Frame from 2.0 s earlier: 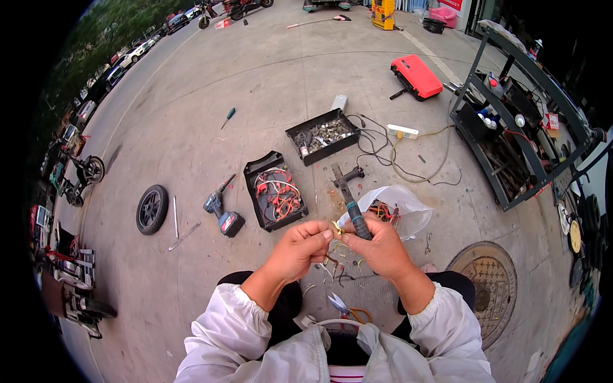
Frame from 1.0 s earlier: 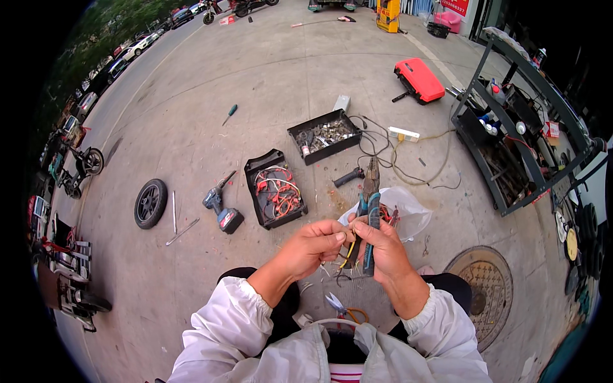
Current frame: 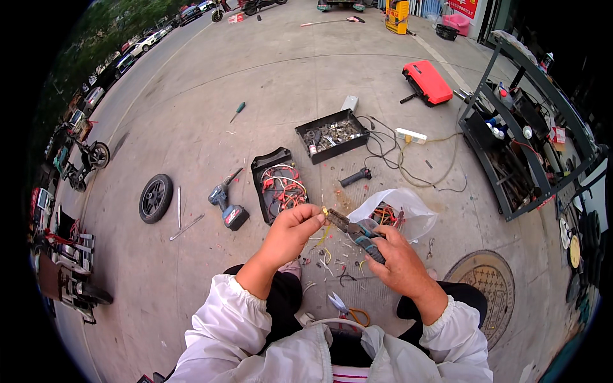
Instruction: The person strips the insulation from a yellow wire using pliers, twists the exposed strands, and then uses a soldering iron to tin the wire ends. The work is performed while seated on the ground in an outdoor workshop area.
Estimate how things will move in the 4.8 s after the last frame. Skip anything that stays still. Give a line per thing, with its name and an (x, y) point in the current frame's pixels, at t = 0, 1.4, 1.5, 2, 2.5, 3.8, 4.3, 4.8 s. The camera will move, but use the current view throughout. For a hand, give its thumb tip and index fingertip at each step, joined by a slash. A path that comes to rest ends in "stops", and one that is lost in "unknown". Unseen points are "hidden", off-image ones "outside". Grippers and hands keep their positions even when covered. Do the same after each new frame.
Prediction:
pliers with teal and black handles: (356, 234) (349, 227) (349, 227) (346, 231) (341, 237) (366, 206) (371, 203) (366, 201)
yellow wire: (325, 219) (319, 205) (320, 202) (318, 207) (318, 208) (350, 226) stops
left hand: (325, 216)/(330, 218) (333, 215)/(307, 226) (334, 217)/(309, 226) (331, 216)/(302, 225) (331, 218)/(302, 225) (342, 233)/(343, 233) (344, 236)/(345, 245) (344, 232)/(346, 232)
right hand: (370, 260)/(373, 245) (351, 252)/(363, 246) (352, 253)/(361, 246) (348, 255)/(360, 248) (342, 261)/(349, 260) (352, 238)/(354, 235) (354, 233)/(354, 229) (357, 231)/(365, 225)

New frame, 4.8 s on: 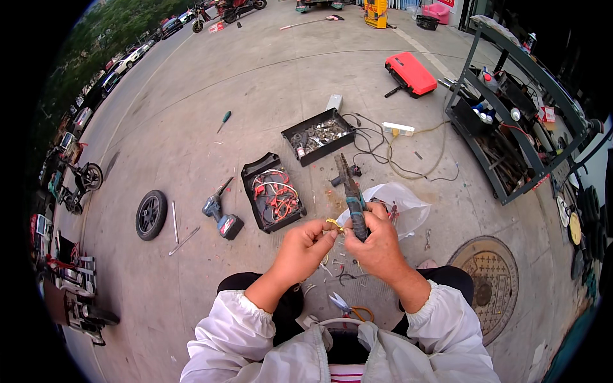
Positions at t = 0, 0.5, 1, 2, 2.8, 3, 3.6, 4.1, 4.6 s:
pliers with teal and black handles: (353, 199) (345, 213) (367, 207) (353, 236) (348, 237) (346, 237) (350, 226) (347, 228) (345, 229)
yellow wire: (336, 227) (337, 237) (355, 239) (319, 228) (319, 226) (315, 221) (314, 206) (311, 207) (314, 213)
left hand: (333, 232)/(336, 232) (337, 240)/(337, 246) (343, 229)/(346, 235) (315, 217)/(316, 223) (322, 229)/(311, 228) (325, 227)/(300, 232) (307, 211)/(314, 221) (307, 212)/(314, 223) (303, 208)/(308, 222)
right hand: (347, 231)/(354, 223) (348, 243)/(350, 228) (353, 224)/(350, 221) (359, 263)/(364, 248) (353, 258)/(373, 247) (350, 258)/(372, 248) (356, 256)/(358, 243) (357, 251)/(357, 234) (354, 252)/(359, 238)

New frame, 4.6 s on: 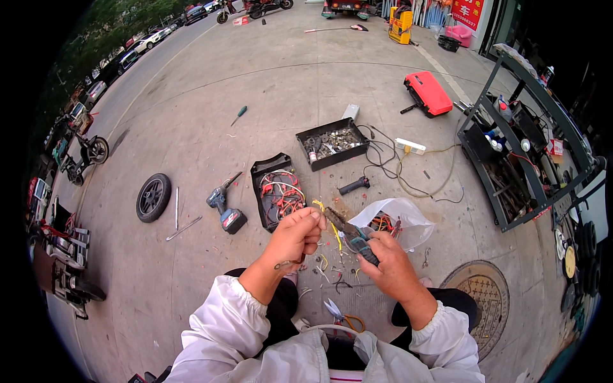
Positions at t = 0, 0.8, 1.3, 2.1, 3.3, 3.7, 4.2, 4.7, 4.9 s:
pliers with teal and black handles: (354, 237) (352, 238) (352, 239) (354, 238) (374, 223) (364, 226) (358, 228) (371, 222) (360, 236)
yellow wire: (327, 218) (329, 225) (324, 221) (324, 223) (356, 249) (354, 257) (353, 248) (335, 224) (323, 208)
left hand: (317, 212)/(321, 226) (320, 218)/(325, 231) (327, 232)/(333, 236) (321, 219)/(328, 227) (356, 251)/(360, 258) (351, 246)/(353, 256) (352, 249)/(354, 256) (327, 222)/(333, 230) (313, 209)/(319, 217)

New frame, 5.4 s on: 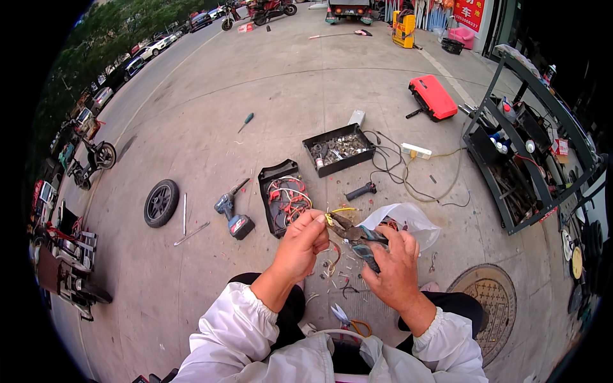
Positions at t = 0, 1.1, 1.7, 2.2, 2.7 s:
left hand: (322, 216)/(327, 223) (339, 225)/(317, 240) (342, 222)/(319, 240) (343, 225)/(333, 238) (343, 223)/(318, 238)
right hand: (370, 267)/(371, 243) (358, 264)/(372, 256) (356, 265)/(369, 257) (363, 263)/(375, 250) (360, 260)/(372, 250)

